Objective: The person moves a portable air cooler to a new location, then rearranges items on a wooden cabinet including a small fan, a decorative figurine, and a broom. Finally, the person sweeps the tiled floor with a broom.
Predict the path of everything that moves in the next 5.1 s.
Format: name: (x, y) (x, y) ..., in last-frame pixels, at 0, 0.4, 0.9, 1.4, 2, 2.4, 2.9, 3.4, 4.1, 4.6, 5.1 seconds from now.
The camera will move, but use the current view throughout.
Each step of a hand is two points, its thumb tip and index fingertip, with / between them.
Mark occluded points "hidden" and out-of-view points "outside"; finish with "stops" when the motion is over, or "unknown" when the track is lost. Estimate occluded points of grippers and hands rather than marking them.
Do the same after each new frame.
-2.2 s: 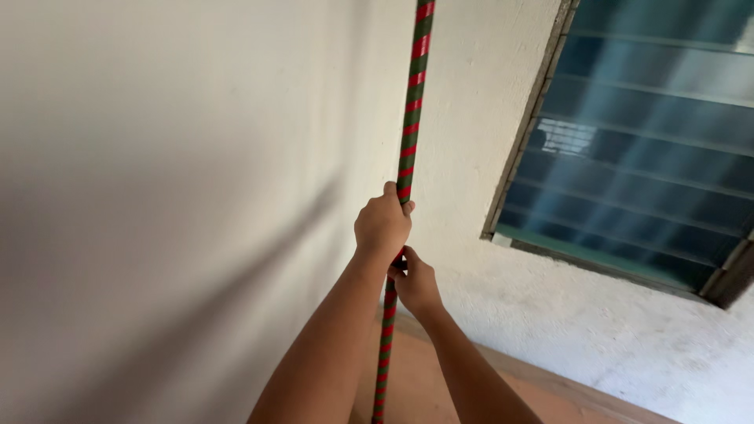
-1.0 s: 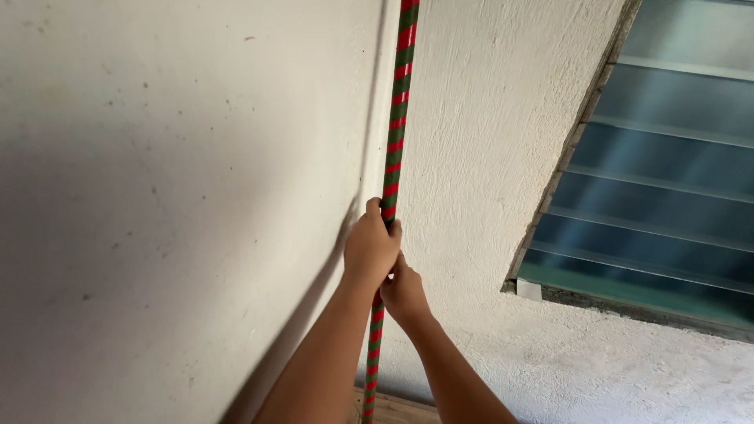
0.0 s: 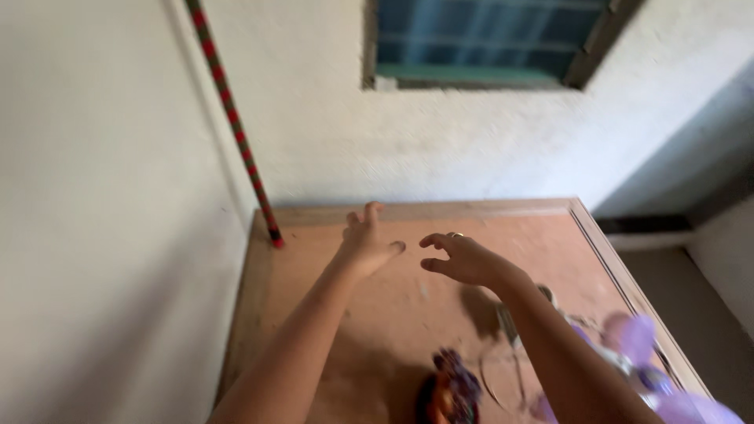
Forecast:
purple gem tree figurine in a red pot: (452, 391) (452, 391) (420, 408) (282, 308) (262, 276) (262, 274) (263, 265) (263, 258) stops
small clip fan with purple blades: (619, 367) (619, 367) (619, 367) (619, 367) (619, 367) (619, 367) (623, 373) (581, 353) (352, 329) (346, 320) (340, 326)
left hand: (402, 250)/(376, 206) (477, 383)/(440, 323) (400, 360)/(404, 335) (275, 294)/(276, 253) (254, 256)/(256, 223) (262, 257)/(247, 214) (300, 260)/(295, 214) (316, 283)/(310, 232) (247, 353)/(238, 299) (243, 354)/(232, 305) (279, 337)/(269, 295)
right hand: (423, 264)/(424, 244) (468, 380)/(460, 344) (425, 394)/(418, 349) (369, 350)/(368, 318) (336, 325)/(336, 301) (368, 324)/(370, 298) (504, 305)/(535, 279) (502, 319)/(516, 303) (260, 388)/(264, 368) (246, 332)/(259, 314) (303, 361)/(293, 335)

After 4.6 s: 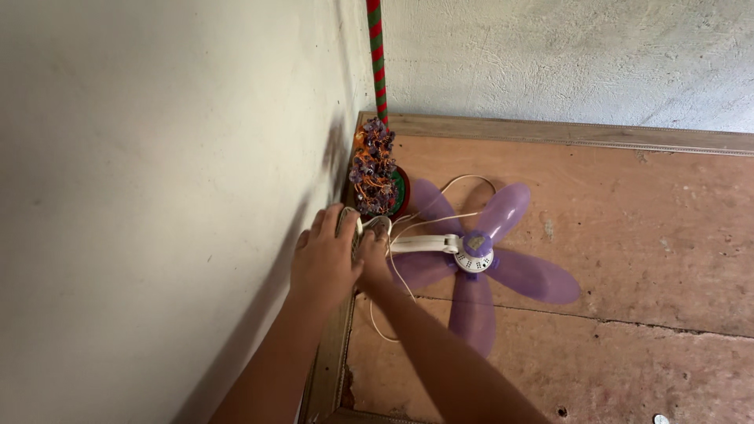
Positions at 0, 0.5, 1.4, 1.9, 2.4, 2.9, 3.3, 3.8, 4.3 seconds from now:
small clip fan with purple blades: (457, 250) (462, 256) (482, 295) (482, 295) hidden hidden hidden hidden hidden
left hand: (359, 263)/(351, 212) (401, 255)/(394, 208) outside outside outside unknown
right hand: (349, 241)/(361, 225) (422, 284)/(413, 256) outside outside outside unknown

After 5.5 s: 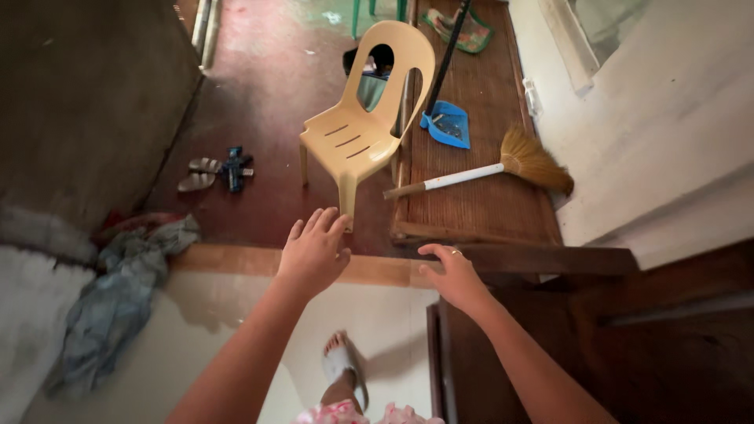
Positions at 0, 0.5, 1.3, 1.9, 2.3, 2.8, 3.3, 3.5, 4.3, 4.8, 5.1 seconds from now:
beige plastic chair: (359, 127) (359, 127) (377, 115) (342, 120) (330, 125) (330, 121) (330, 121) (330, 121) (330, 121) hidden hidden
straw broom with white handle: (492, 170) (492, 170) (492, 170) (492, 170) (492, 170) (487, 179) (499, 171) (487, 170) (404, 219) outside outside
left hand: (346, 256)/(346, 221) (358, 137)/(360, 109) (376, 68)/(376, 45) (391, 75)/(370, 54) (376, 128)/(371, 98) (379, 129)/(372, 98) (383, 126)/(372, 96) (372, 124)/(383, 98) (445, 209)/(498, 228) outside outside
right hand: (424, 273)/(424, 255) (413, 166)/(418, 158) (427, 91)/(441, 88) (385, 112)/(386, 117) (402, 150)/(401, 155) (394, 198)/(418, 206) (430, 198)/(431, 201) (440, 192)/(439, 195) (401, 252)/(382, 252) outside outside

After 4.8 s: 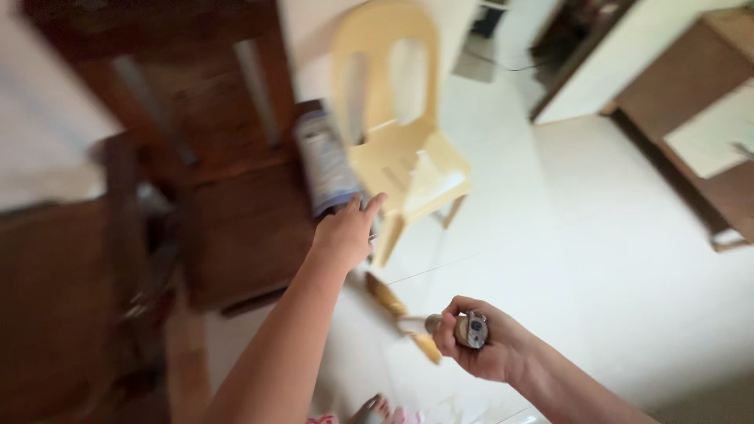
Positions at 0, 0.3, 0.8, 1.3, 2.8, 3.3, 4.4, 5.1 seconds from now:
straw broom with white handle: (410, 324) (569, 234) (650, 66) (716, 24) (716, 39) outside (753, 132) outside
left hand: (359, 243)/(381, 196) (456, 190)/(474, 154) (546, 94)/(567, 68) (592, 70)/(611, 46) (692, 44)/(703, 45) (729, 55)/(741, 57) outside outside
right hand: (447, 309)/(440, 323) (575, 225)/(569, 235) (672, 136)/(635, 161) (680, 81)/(658, 95) (670, 84)/(665, 88) (716, 137)/(711, 137) (691, 169)/(681, 169) (731, 109)/(724, 112)

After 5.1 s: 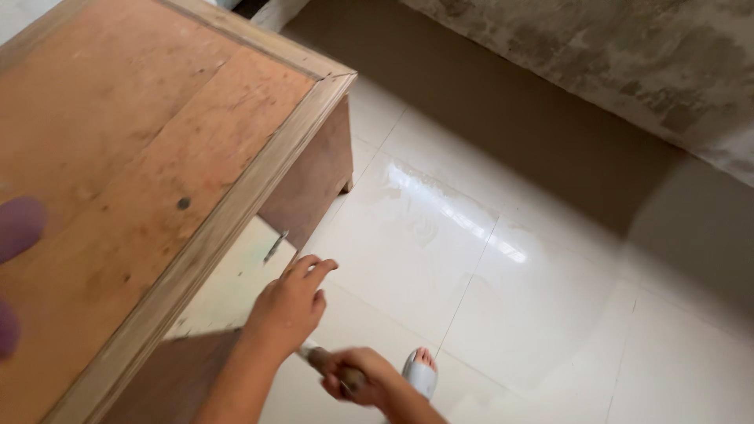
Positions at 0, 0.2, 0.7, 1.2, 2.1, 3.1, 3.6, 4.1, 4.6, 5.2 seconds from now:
straw broom with white handle: (306, 350) (338, 302) (560, 260) (498, 150) (408, 55) (331, 32) outside (297, 28) outside outside
left hand: (319, 293)/(332, 263) (346, 252)/(358, 226) (420, 186)/(433, 165) (354, 101)/(362, 82) (336, 25)/(340, 15) outside outside outside outside outside
right hand: (329, 363)/(332, 366) (374, 318)/(373, 322) (580, 290)/(572, 299) (546, 170)/(542, 181) (438, 68)/(436, 77) (376, 27)/(378, 38) outside/(305, 2) (360, 13)/(352, 27) outside outside

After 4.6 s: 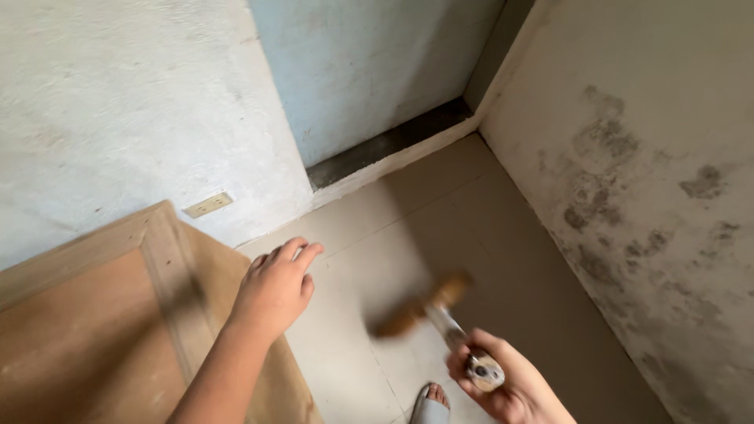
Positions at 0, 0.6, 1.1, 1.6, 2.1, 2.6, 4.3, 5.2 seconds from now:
straw broom with white handle: (438, 316) (489, 282) (600, 276) (517, 168) outside (590, 335) outside outside
left hand: (304, 277)/(316, 246) (439, 220)/(449, 202) (518, 162)/(536, 147) (546, 169)/(567, 165) (646, 254)/(678, 262) (741, 399)/outside outside outside
right hand: (470, 330)/(469, 341) (552, 335)/(542, 338) (581, 282)/(574, 286) (527, 226)/(517, 221) outside (570, 391)/(559, 379) outside outside

